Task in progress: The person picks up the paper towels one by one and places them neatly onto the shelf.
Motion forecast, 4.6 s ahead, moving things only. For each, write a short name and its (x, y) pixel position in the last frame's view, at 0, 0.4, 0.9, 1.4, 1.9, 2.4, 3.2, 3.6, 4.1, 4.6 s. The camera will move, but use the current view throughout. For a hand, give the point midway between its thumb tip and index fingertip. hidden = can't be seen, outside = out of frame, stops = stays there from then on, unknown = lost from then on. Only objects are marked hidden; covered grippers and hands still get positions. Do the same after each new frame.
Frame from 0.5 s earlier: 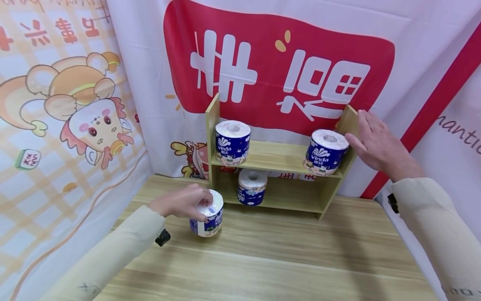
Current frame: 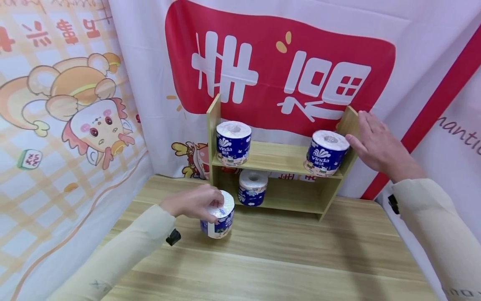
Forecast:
blue and white wrapped paper roll: (217, 216) (229, 215) (242, 217) (252, 217) (259, 216) (266, 213) (273, 205) (274, 203) (277, 201) (280, 199)
left hand: (214, 214) (226, 214) (239, 216) (248, 216) (256, 214) (264, 211) (271, 204) (273, 202) (276, 200) (279, 198)

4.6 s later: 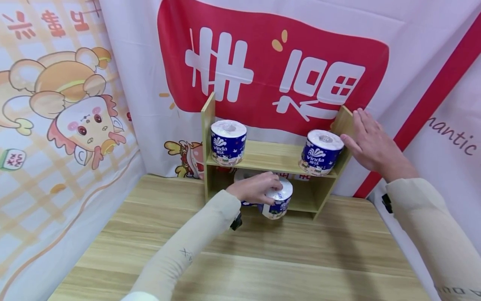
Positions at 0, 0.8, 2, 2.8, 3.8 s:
left hand: (275, 198) (278, 194) (278, 191) (277, 188) unknown

